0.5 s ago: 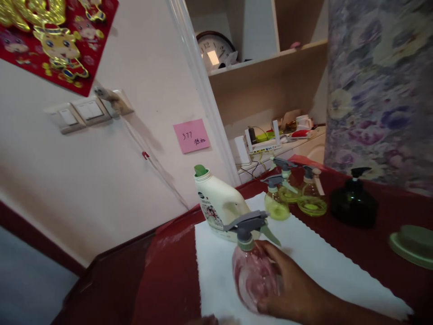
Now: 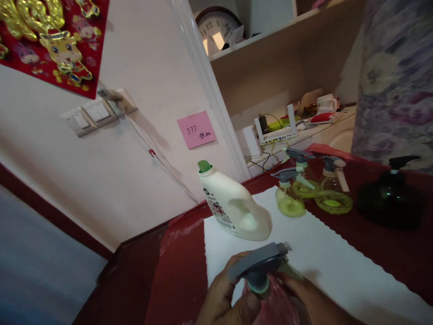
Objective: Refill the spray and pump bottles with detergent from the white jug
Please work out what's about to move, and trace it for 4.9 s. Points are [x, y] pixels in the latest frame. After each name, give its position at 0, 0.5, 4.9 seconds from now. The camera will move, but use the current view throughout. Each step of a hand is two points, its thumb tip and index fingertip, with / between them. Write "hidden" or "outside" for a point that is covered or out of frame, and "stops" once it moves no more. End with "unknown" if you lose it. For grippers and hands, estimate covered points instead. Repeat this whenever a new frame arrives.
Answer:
gray and green trigger spray head with tube: [260, 264] [245, 271] [175, 258]
left hand: [260, 298]/[264, 265] [259, 302]/[255, 274] [171, 261]/[174, 249]
right hand: outside/[248, 271] [263, 324]/[246, 276] [278, 319]/[261, 262]

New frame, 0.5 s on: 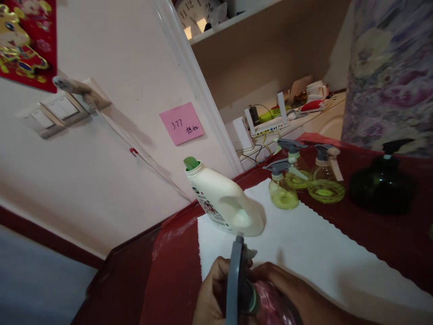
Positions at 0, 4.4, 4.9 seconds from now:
pink translucent spray bottle: [272, 305] [268, 297] [244, 297]
gray and green trigger spray head with tube: [238, 275] [168, 263] [165, 273]
left hand: [252, 318]/[249, 280] [162, 268]/[166, 254] outside/[229, 256]
right hand: outside/[240, 280] [275, 321]/[256, 261] unknown

